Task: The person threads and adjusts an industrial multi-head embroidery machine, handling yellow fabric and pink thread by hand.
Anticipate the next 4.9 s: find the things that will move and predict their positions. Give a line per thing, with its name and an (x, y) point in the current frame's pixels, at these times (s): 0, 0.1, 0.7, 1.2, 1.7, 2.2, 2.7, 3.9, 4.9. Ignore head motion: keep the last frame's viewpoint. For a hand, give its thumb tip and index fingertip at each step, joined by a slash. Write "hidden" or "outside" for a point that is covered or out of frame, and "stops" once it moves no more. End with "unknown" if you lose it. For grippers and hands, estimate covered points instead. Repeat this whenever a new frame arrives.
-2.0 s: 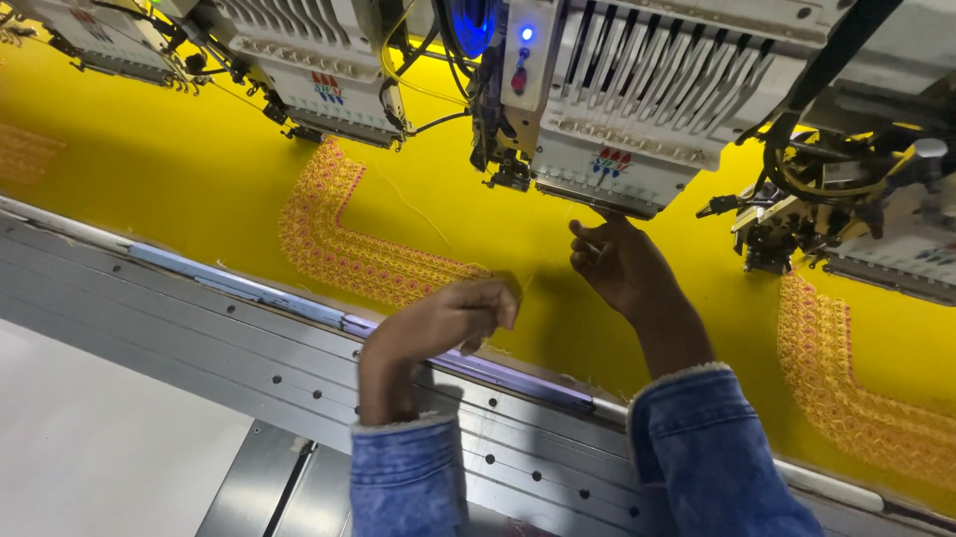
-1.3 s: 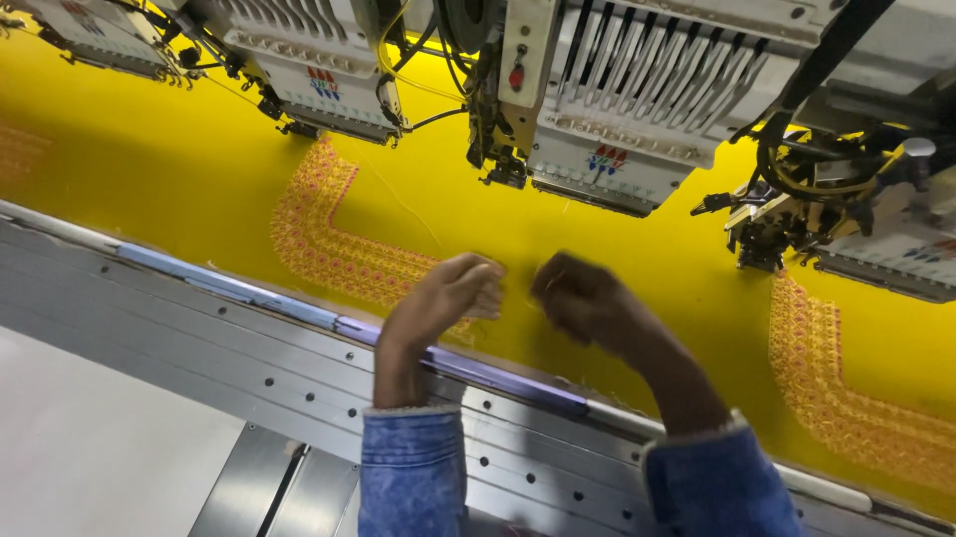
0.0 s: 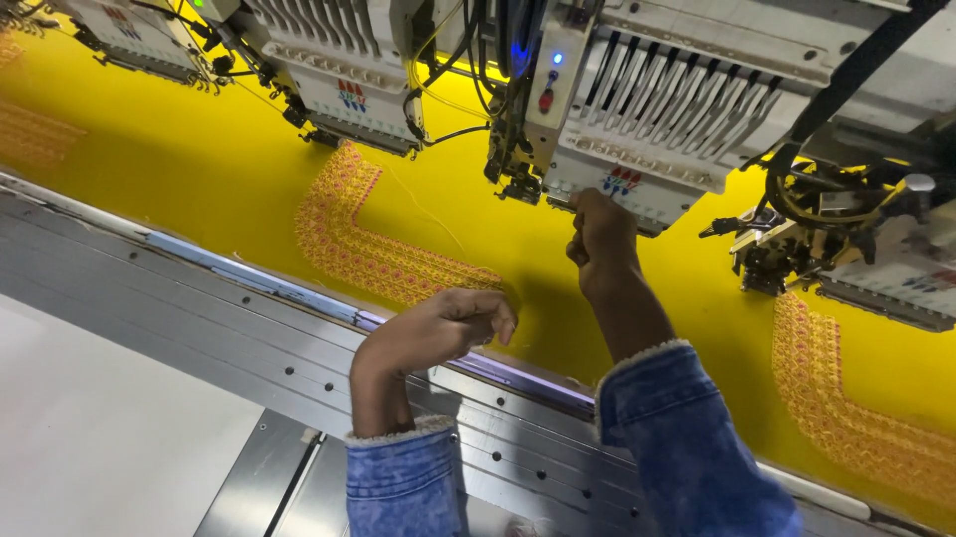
thin pale yellow thread strand: (508, 316) (504, 314) (492, 287) (499, 289) (495, 295) (488, 311) (507, 320) hidden hidden
left hand: (488, 323)/(511, 344) (481, 319)/(508, 340) (462, 292)/(488, 297) (469, 296)/(497, 304) (467, 303)/(496, 307) (468, 304)/(493, 310) (497, 303)/(526, 301) (529, 294)/(549, 341) unknown
right hand: (574, 205)/(572, 201) (575, 200)/(573, 197) (614, 188)/(619, 178) (606, 182)/(601, 186) (599, 202)/(602, 203) (619, 189)/(623, 176) (586, 243)/(579, 231) (635, 413)/(614, 433) unknown

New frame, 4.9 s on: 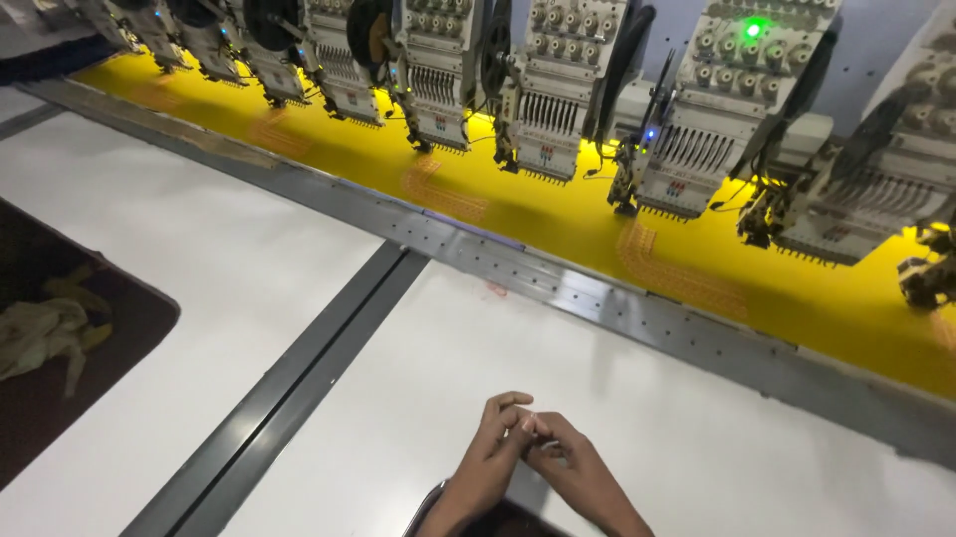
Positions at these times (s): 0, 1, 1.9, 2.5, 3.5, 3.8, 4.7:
tangle of pink thread: (494, 291) (494, 291) (511, 314) outside outside outside outside
left hand: (528, 421)/(543, 431) (467, 353)/(466, 355) (506, 314)/(505, 305) outside outside outside outside
right hand: (522, 447)/(517, 435) (495, 359)/(506, 357) (505, 330)/(506, 285) outside outside outside outside

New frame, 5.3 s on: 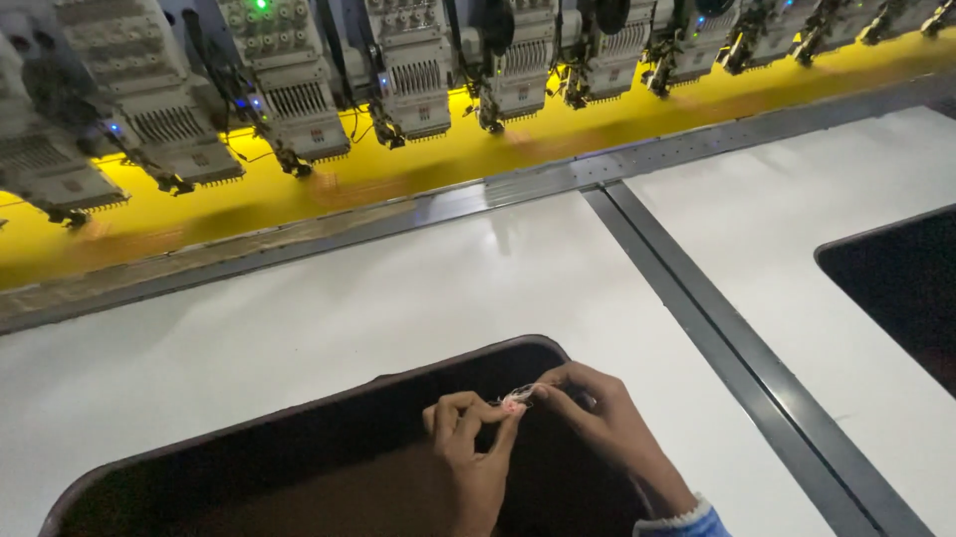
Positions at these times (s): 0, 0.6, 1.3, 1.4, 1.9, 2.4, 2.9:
tangle of pink thread: (514, 404) (474, 257) (415, 149) (410, 132) (405, 117) (418, 119) (420, 127)
left hand: (520, 412)/(505, 420) (474, 258)/(468, 258) (410, 141)/(411, 136) (404, 125)/(407, 122) (400, 110)/(403, 116) (416, 117)/(418, 119) (418, 126)/(421, 131)
right hand: (537, 391)/(534, 392) (506, 233)/(506, 245) (448, 154)/(450, 154) (433, 132)/(436, 134) (414, 111)/(415, 124) (437, 172)/(441, 178) (425, 120)/(422, 128)

